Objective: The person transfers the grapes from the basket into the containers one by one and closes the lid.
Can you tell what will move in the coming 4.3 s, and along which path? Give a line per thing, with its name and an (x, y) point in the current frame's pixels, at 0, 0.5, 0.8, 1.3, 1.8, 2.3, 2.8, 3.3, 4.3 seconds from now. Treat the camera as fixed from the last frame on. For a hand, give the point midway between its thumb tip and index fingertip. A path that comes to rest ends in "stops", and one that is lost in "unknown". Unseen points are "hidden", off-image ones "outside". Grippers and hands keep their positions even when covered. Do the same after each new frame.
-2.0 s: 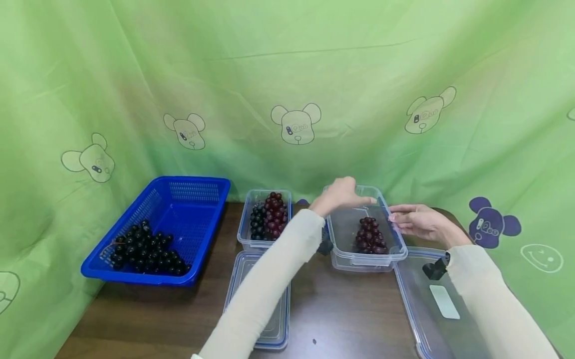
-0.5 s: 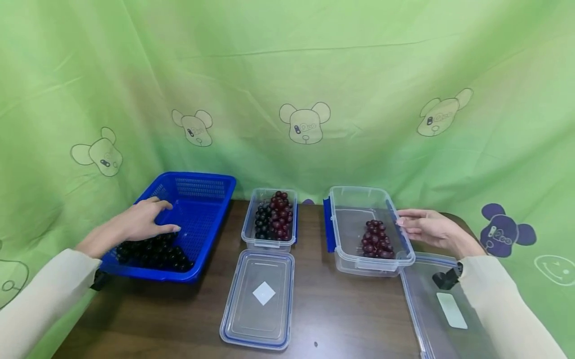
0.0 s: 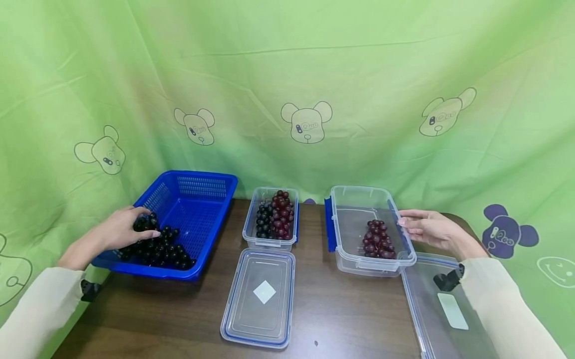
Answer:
large bunch of black grapes: (149, 235) (150, 236) (149, 238) (152, 235) (157, 235) (158, 235) (159, 231) (158, 225) (169, 191)
left hand: (171, 222) (168, 219) (166, 222) (169, 234) (171, 235) (174, 237) (172, 228) (172, 215) (172, 180)

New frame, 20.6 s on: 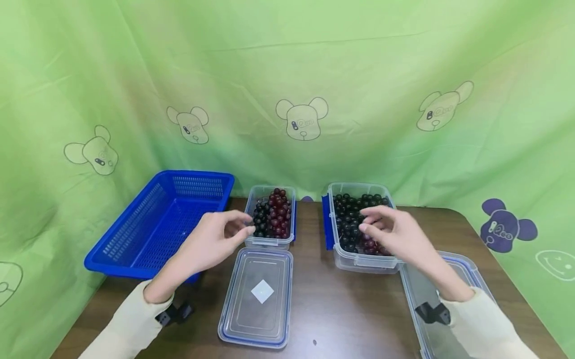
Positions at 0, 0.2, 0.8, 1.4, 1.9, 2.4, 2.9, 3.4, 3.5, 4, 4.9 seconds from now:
small clear lid with diamond sticker: (258, 295) (258, 295) (258, 295) (257, 296) (259, 296) (264, 302) (274, 276) (274, 232) (275, 224) (275, 203) (271, 204)
left hand: (268, 226) (259, 243) (259, 287) (246, 277) (249, 279) (252, 284) (259, 257) (263, 216) (263, 209) (266, 192) (263, 199)
right hand: (375, 221) (350, 243) (314, 289) (307, 293) (308, 295) (314, 298) (325, 271) (325, 230) (323, 222) (320, 200) (312, 199)

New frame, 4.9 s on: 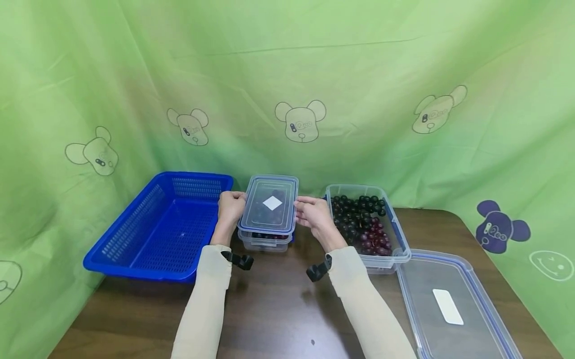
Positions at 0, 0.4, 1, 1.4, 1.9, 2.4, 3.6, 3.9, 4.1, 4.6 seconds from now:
small clear lid with diamond sticker: (270, 204) (269, 205) (271, 187) (273, 173) (275, 185) (274, 205) (269, 210) stops
left hand: (261, 200) (259, 202) (259, 180) (260, 174) (259, 181) (268, 195) (266, 206) stops
right hand: (310, 200) (309, 201) (313, 186) (318, 176) (321, 186) (315, 201) (303, 206) stops

